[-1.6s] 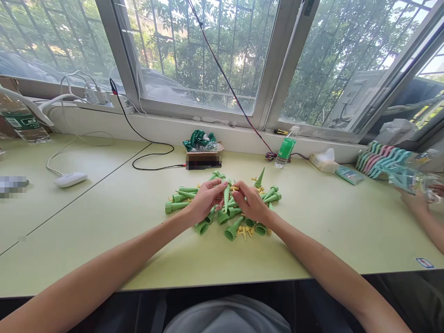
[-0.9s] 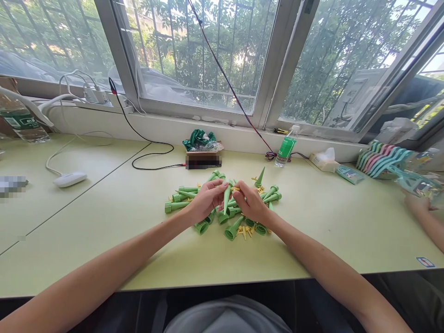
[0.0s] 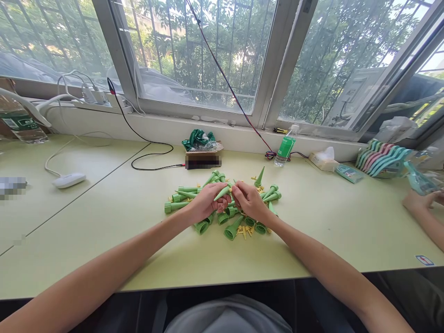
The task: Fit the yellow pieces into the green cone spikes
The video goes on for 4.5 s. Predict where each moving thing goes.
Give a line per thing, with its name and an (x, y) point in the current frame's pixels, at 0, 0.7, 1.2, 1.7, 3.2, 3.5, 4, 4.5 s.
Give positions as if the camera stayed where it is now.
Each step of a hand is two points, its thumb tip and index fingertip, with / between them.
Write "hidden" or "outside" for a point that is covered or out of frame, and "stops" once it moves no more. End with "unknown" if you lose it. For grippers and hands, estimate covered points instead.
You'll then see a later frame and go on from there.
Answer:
left hand: (232, 184)/(230, 191) (232, 185)/(230, 192) (231, 185)/(230, 193) (231, 185)/(230, 194) (224, 188)/(224, 191) (223, 189)/(227, 188) (218, 182)/(222, 184) (218, 184)/(221, 187)
right hand: (232, 188)/(237, 198) (230, 188)/(238, 197) (231, 188)/(238, 197) (230, 188)/(237, 197) (243, 178)/(245, 186) (242, 178)/(244, 186) (246, 175)/(246, 182) (246, 180)/(240, 176)

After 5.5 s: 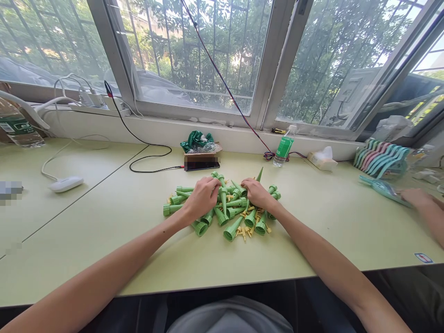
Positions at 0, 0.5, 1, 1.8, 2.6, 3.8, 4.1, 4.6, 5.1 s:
left hand: (218, 186)/(223, 189) (219, 187)/(223, 189) (219, 187)/(223, 189) (224, 188)/(226, 182) (226, 190)/(227, 194) (226, 191)/(225, 188) (227, 193)/(224, 189) (226, 193)/(224, 189) (224, 188)/(222, 189)
right hand: (249, 189)/(240, 189) (248, 189)/(239, 190) (249, 189)/(241, 189) (236, 184)/(230, 184) (231, 191)/(225, 190) (236, 186)/(232, 186) stops

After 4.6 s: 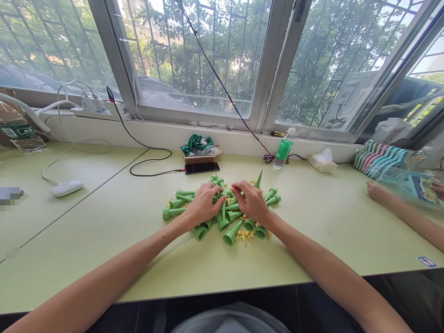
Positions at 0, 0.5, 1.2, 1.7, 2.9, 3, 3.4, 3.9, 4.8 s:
green cone spike: (224, 206) (223, 204) (220, 197) (222, 197) (221, 199) (221, 199) (221, 199) (221, 201) (221, 195)
small yellow piece: hidden hidden (235, 185) (231, 187) (227, 189) stops
left hand: (226, 196)/(224, 192) (224, 191)/(222, 192) (222, 183)/(219, 184) (223, 185)/(221, 185) (224, 185)/(223, 184) (224, 186)/(223, 183) (225, 186)/(224, 183) (225, 187)/(228, 187) (228, 195)/(229, 185)

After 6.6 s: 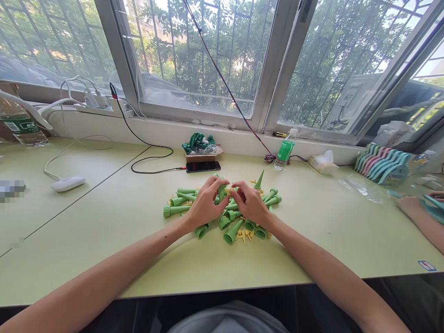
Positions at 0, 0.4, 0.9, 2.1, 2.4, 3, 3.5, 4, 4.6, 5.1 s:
right hand: (232, 193)/(231, 189) (233, 191)/(233, 197) (232, 193)/(231, 190) (233, 192)/(232, 195) (233, 192)/(235, 199) (233, 192)/(231, 191) (234, 192)/(232, 195) (233, 191)/(231, 192) (233, 192)/(234, 197) (234, 191)/(236, 199)

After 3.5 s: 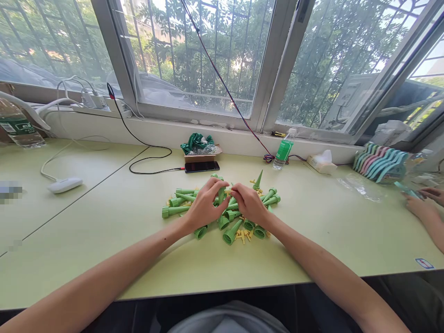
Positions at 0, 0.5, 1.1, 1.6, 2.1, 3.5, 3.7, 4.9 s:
green cone spike: (221, 195) (221, 193) (222, 195) (222, 196) (222, 196) (249, 175) (249, 177) (253, 180)
right hand: (233, 192)/(231, 195) (232, 191)/(230, 192) (232, 192)/(233, 197) (233, 191)/(235, 199) (233, 191)/(236, 199) (248, 175)/(248, 176) (248, 177)/(247, 176) (249, 178)/(249, 170)

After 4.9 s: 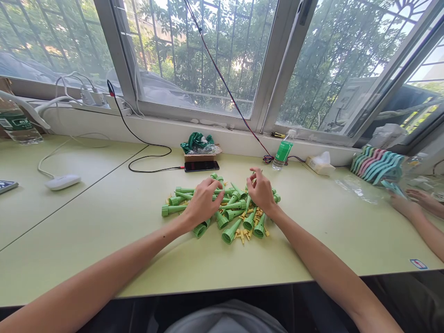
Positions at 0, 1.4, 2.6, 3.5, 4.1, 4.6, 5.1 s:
green cone spike: (230, 191) (227, 190) (231, 188) (216, 182) stops
left hand: (224, 191)/(224, 192) (226, 197)/(223, 201) (229, 190)/(227, 183) (224, 185)/(220, 179) stops
right hand: (249, 179)/(248, 171) (236, 190)/(234, 190) (233, 191)/(228, 183) (244, 185)/(239, 185) (229, 195)/(228, 199) (226, 202)/(227, 207) (226, 204)/(226, 207)

